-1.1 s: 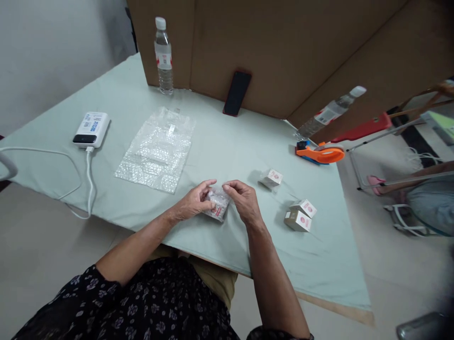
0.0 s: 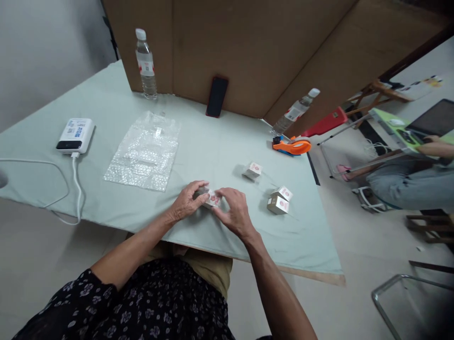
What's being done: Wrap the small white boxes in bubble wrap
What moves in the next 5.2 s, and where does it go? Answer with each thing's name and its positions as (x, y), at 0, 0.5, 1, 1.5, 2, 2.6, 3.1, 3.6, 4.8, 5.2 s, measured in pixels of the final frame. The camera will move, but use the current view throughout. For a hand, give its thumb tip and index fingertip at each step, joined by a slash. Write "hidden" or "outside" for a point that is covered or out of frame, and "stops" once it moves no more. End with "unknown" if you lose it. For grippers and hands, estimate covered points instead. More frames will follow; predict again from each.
small white box in bubble wrap: (211, 199) (250, 184) stops
small white box with red logo: (278, 205) (278, 205) (278, 205) (278, 205) (278, 205) (278, 205) (278, 205) (279, 205) (200, 202) (200, 203)
clear bubble wrap sheet: (143, 155) (143, 155) (143, 155) (143, 155) (145, 160) (162, 181) (199, 203) (206, 205) (190, 211) (191, 211)
clear bubble wrap sheet: hidden hidden hidden hidden hidden (159, 147) (153, 147) (149, 148) stops
left hand: (207, 195)/(208, 185) (203, 196)/(207, 191) (203, 196)/(207, 193) (202, 200)/(207, 197) (170, 201)/(167, 189) (155, 169)/(155, 159) (140, 159)/(144, 153) (192, 238)/(201, 225) (168, 234)/(173, 235) (173, 243)/(181, 237)
right hand: (215, 205)/(215, 194) (253, 187)/(254, 179) (255, 188)/(253, 182) (256, 191)/(255, 182) (240, 225)/(238, 220) (194, 201)/(189, 202) (232, 234)/(226, 230) (278, 214)/(287, 203) (201, 210)/(201, 194) (201, 211)/(200, 195)

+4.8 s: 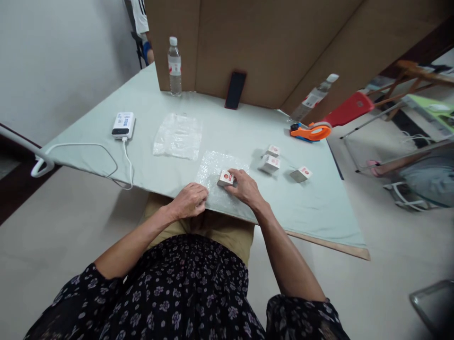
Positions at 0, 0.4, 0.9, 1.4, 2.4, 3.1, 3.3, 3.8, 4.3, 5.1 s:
small white box with red logo: (226, 178) (226, 179) (227, 179) (230, 177) (229, 182) (218, 182) (217, 182) (219, 181) (224, 183) (231, 185)
clear bubble wrap sheet: (222, 179) (222, 180) (227, 177) (232, 169) (233, 164) (228, 169) (227, 169) (234, 167) (239, 165) (235, 173)
left hand: (202, 202)/(206, 203) (205, 209)/(212, 205) (210, 207)/(212, 204) (218, 186)/(221, 188) (225, 176)/(225, 178) (206, 176)/(208, 170) (205, 175)/(197, 168) (216, 175)/(213, 175) (225, 181)/(228, 184) (225, 184)/(229, 183)
right hand: (227, 186)/(227, 173) (227, 187)/(226, 173) (228, 186)/(226, 173) (241, 182)/(238, 167) (238, 178)/(238, 177) (222, 186)/(221, 179) (222, 186)/(220, 180) (222, 186)/(221, 179) (233, 190)/(227, 186) (243, 181)/(247, 176)

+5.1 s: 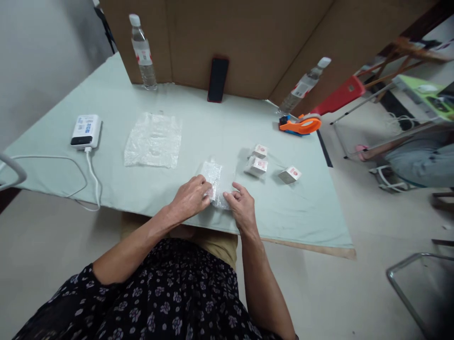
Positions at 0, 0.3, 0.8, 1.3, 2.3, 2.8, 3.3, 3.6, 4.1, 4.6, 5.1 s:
clear bubble wrap sheet: (214, 184) (214, 181) (210, 178) (211, 182) (214, 185) (208, 191) (209, 195) (207, 188) stops
left hand: (205, 195)/(210, 193) (207, 195)/(211, 195) (212, 196)/(211, 178) (209, 194)/(214, 178) (209, 194)/(218, 187) (206, 193)/(209, 183) (204, 191)/(204, 190) (200, 199)/(207, 178) (207, 192)/(211, 171) (204, 204)/(209, 184) (203, 195)/(208, 184)
right hand: (224, 191)/(230, 182) (216, 186)/(220, 179) (214, 200)/(207, 175) (221, 178)/(226, 173) (216, 167)/(216, 173) (214, 190)/(208, 188) (210, 202)/(205, 188) (209, 193)/(208, 182) (212, 177)/(210, 176) (209, 189)/(204, 189) (210, 186)/(207, 187)

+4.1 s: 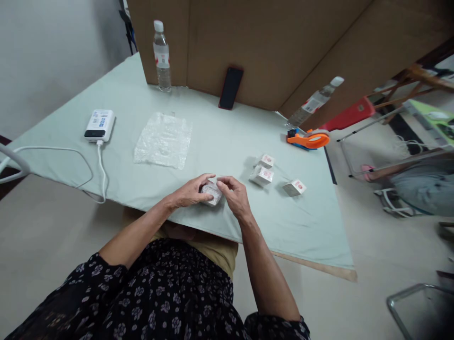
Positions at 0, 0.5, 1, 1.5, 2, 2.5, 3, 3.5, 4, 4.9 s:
small white box with red logo: (211, 193) (208, 198) (209, 195) (210, 195) (260, 192) stops
small white box with red logo: (296, 188) (296, 188) (296, 188) (296, 188) (296, 188) (296, 188) (296, 188) (296, 188) (296, 188) (199, 175)
clear bubble wrap sheet: (211, 192) (208, 197) (209, 194) (209, 194) (258, 192) stops
clear bubble wrap sheet: (164, 140) (164, 140) (164, 140) (164, 140) (164, 140) (164, 140) (166, 144) (173, 152) (195, 173) (187, 179)
left hand: (211, 197)/(216, 176) (207, 208)/(214, 189) (207, 199)/(213, 189) (208, 194)/(211, 185) (208, 205)/(210, 190) (180, 188)/(182, 178) (184, 179)/(183, 167) (188, 188)/(186, 173) (206, 217)/(205, 199) (186, 221)/(187, 204)
right hand: (218, 182)/(215, 181) (213, 194)/(209, 194) (215, 190)/(211, 191) (204, 207)/(207, 190) (256, 198)/(263, 190) (263, 203)/(277, 189) (265, 210)/(278, 197) (264, 198)/(267, 187) (300, 197)/(317, 188) (202, 182)/(205, 169)

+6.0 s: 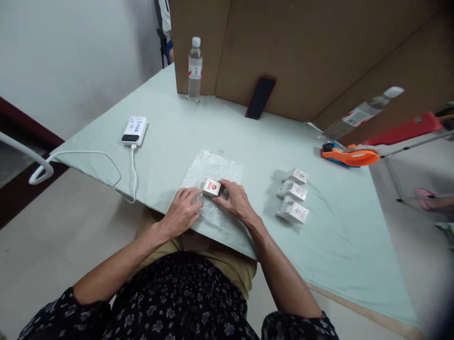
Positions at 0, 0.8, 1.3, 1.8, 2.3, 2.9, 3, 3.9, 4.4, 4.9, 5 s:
small white box with red logo: (212, 189) (214, 196) (212, 198) (203, 195) (201, 196) (212, 198) stops
clear bubble wrap sheet: (211, 187) (218, 180) (216, 180) (213, 182) (214, 183) (226, 190) (225, 192) (212, 186) (215, 188) (212, 186) (211, 185)
left hand: (200, 209)/(204, 206) (213, 191)/(213, 192) (212, 193)/(211, 195) (191, 186)/(188, 176) (195, 188)/(192, 190) (211, 195)/(211, 196) (211, 197)/(213, 198) (212, 201)/(213, 197) stops
right hand: (215, 197)/(217, 182) (222, 192)/(223, 197) (220, 208)/(214, 202) (207, 202)/(206, 197) (206, 201)/(206, 198) (235, 207)/(233, 200) (244, 210)/(250, 199) (218, 194)/(222, 182) (225, 198)/(228, 194) (216, 192)/(215, 191) (215, 193)/(211, 191)

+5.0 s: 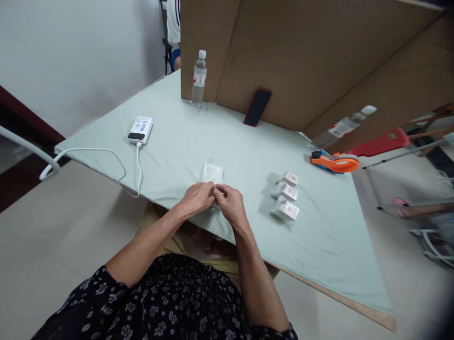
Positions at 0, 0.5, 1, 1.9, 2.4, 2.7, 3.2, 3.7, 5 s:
small white box with red logo: (214, 196) (214, 198) (218, 199) (215, 198) (216, 201) (216, 196) (214, 196) (214, 196) (231, 187)
clear bubble wrap sheet: (213, 180) (212, 184) (213, 182) (216, 192) (215, 200) (216, 194) (214, 194) (214, 194) (230, 186)
left hand: (213, 196)/(213, 193) (212, 194)/(213, 192) (212, 196)/(217, 181) (210, 196)/(212, 187) (209, 197)/(212, 193) (212, 198)/(215, 188) (213, 198)/(213, 177) (214, 195)/(213, 175) (196, 191)/(196, 179)
right hand: (215, 189)/(211, 188) (221, 193)/(210, 176) (219, 185)/(216, 176) (217, 177)/(216, 177) (214, 208)/(212, 195) (213, 197)/(214, 192) (219, 193)/(218, 186) (217, 179)/(218, 182) (231, 190)/(232, 181)

